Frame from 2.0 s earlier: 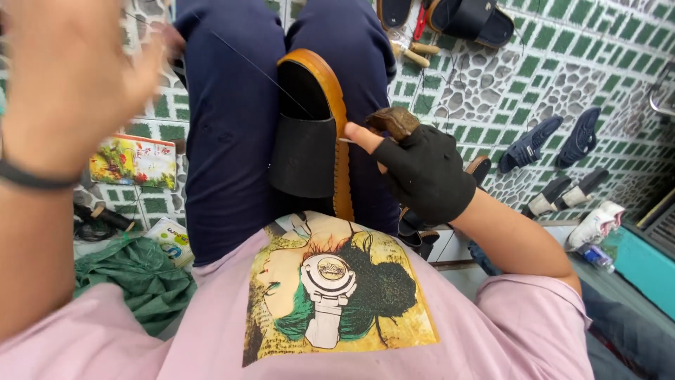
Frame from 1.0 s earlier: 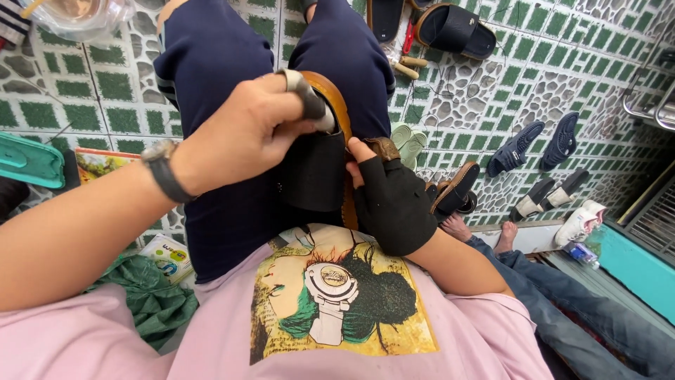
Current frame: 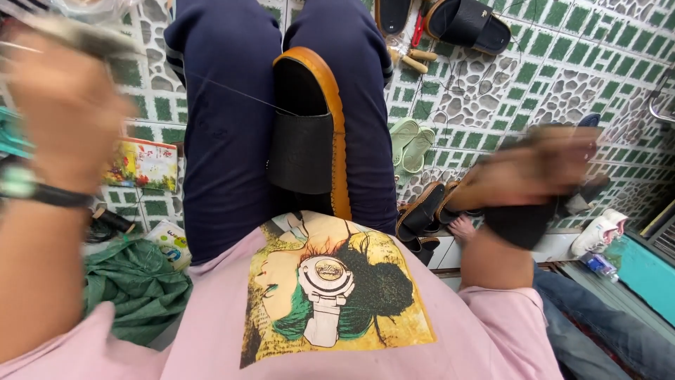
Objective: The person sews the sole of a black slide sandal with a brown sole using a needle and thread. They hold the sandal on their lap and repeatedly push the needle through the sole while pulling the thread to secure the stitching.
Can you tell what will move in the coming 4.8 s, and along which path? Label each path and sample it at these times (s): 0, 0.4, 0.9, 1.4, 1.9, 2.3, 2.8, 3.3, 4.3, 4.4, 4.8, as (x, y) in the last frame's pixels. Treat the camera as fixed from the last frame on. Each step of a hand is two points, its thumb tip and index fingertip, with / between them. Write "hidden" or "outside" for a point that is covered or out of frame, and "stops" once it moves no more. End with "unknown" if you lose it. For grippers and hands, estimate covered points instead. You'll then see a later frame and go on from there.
black slide sandal with brown sole: (309, 139) (309, 139) (309, 139) (318, 135) (305, 116) (307, 125) (318, 133) (310, 134) (310, 134) (310, 134) (319, 131)
wooden-handled stitching awl: (382, 108) (386, 98) (396, 102) (386, 121) (374, 115) (374, 121) (366, 158) (376, 141) (396, 103) (392, 103) (365, 106)
black sewing thread: (237, 93) (246, 88) (256, 81) (276, 93) (295, 104) hidden hidden hidden (241, 61) (282, 86) hidden
left hand: (101, 89)/(108, 91) (279, 111)/(243, 118) (195, 24)/(186, 32) (328, 195)/(315, 93) (287, 142)/(257, 123) (300, 108)/(289, 97) (281, 97)/(315, 91) (203, 92)/(198, 103) (183, 28)/outside (228, 98)/(240, 26) (338, 182)/(318, 59)
right hand: (551, 165)/(560, 167) (354, 136)/(351, 91) (373, 134)/(353, 103) (384, 120)/(341, 114) (356, 146)/(342, 115) (345, 140)/(344, 113) (366, 187)/(338, 175) (482, 128)/(476, 127) (383, 131)/(352, 105) (389, 133)/(350, 111) (339, 135)/(342, 109)

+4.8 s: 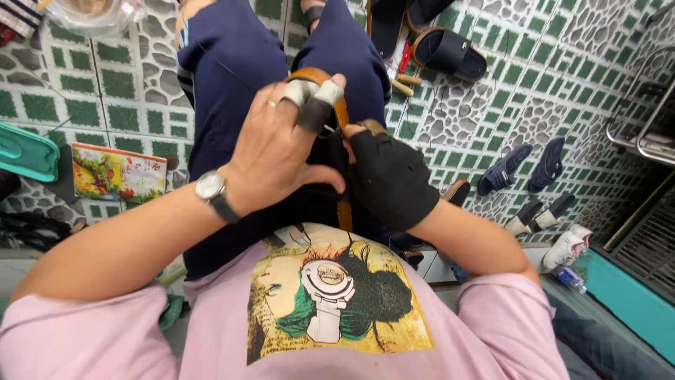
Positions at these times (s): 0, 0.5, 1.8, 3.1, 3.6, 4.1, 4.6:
wooden-handled stitching awl: (370, 129) (378, 136) (414, 97) (375, 123) (388, 130) (366, 171) (376, 151)
left hand: (343, 197)/(332, 86) (311, 122)/(311, 112) (292, 130)/(270, 125) (341, 174)/(308, 118) (316, 137)/(312, 122) (298, 125)/(329, 109) (211, 119)/(206, 128)
right hand: (345, 154)/(349, 130) (349, 157)/(351, 130) (373, 155)/(399, 104) (351, 152)/(349, 123) (357, 149)/(358, 123) (372, 196)/(345, 187) (464, 138)/(457, 137)

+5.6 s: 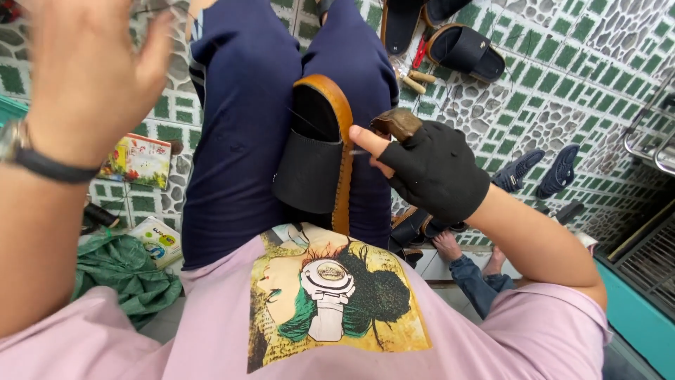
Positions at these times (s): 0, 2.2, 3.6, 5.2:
wooden-handled stitching awl: (398, 123) (450, 121) (379, 131) hidden
black sewing thread: (299, 116) hidden hidden (276, 111)
left hand: (194, 29)/(187, 38) (272, 126)/(269, 119) (340, 177)/(300, 130) (111, 82)/(119, 86)
right hand: (374, 156)/(355, 129) (429, 168)/(441, 122) (360, 154)/(352, 133) (617, 35)/(610, 37)

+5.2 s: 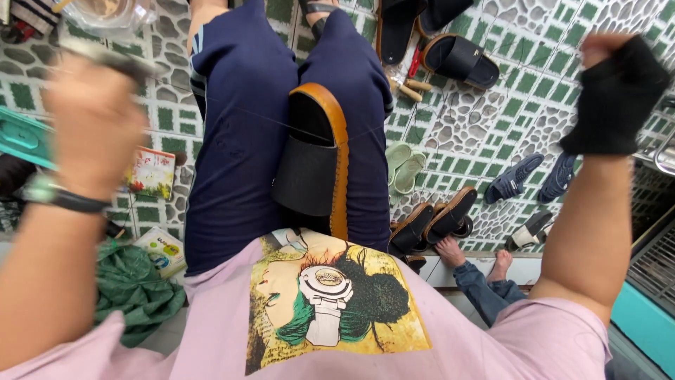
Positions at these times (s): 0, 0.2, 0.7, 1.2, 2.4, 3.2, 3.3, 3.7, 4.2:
black slide sandal with brown sole: (313, 160) (313, 160) (313, 160) (313, 160) (313, 173) (297, 173) (297, 170) (315, 195) (308, 175)
wooden-handled stitching awl: hidden (447, 81) (372, 111) (385, 118) (388, 129) (361, 110) (359, 108) (368, 127) outside
black sewing thread: (269, 119) (364, 123) hidden hidden hidden hidden hidden hidden hidden
left hand: (113, 96)/(121, 99) (248, 119)/(251, 97) (262, 47)/(270, 57) unknown
right hand: (594, 40)/(588, 42) (425, 124)/(421, 93) (349, 114)/(320, 108) (386, 127)/(340, 128) (383, 152)/(340, 136) (330, 151)/(328, 150) (327, 153)/(323, 154) (354, 173)/(360, 166) outside

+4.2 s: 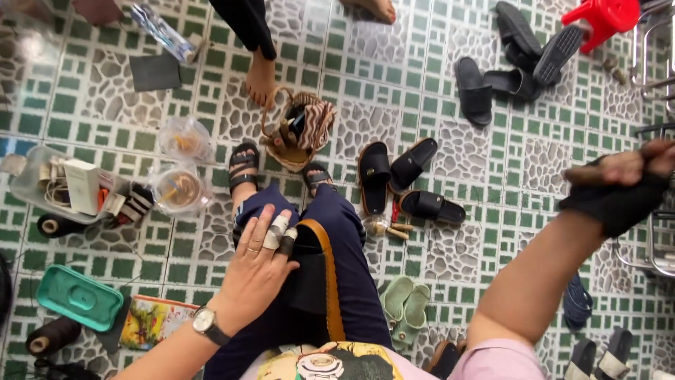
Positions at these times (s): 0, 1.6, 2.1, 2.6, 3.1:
black slide sandal with brown sole: (311, 277) (311, 262) (307, 265) (311, 269) (315, 268)
wooden-handled stitching awl: (591, 174) (352, 220) (349, 227) (351, 228) (334, 227)
left hand: (294, 264)/(290, 235) (308, 257)/(297, 234) (310, 247)/(301, 249) (310, 254)/(307, 232) (321, 274)/(296, 250)
right hand: (589, 166)/(646, 141) (354, 226)/(322, 229) (343, 250)/(332, 236) (340, 247)/(320, 231) (327, 254)/(323, 252)

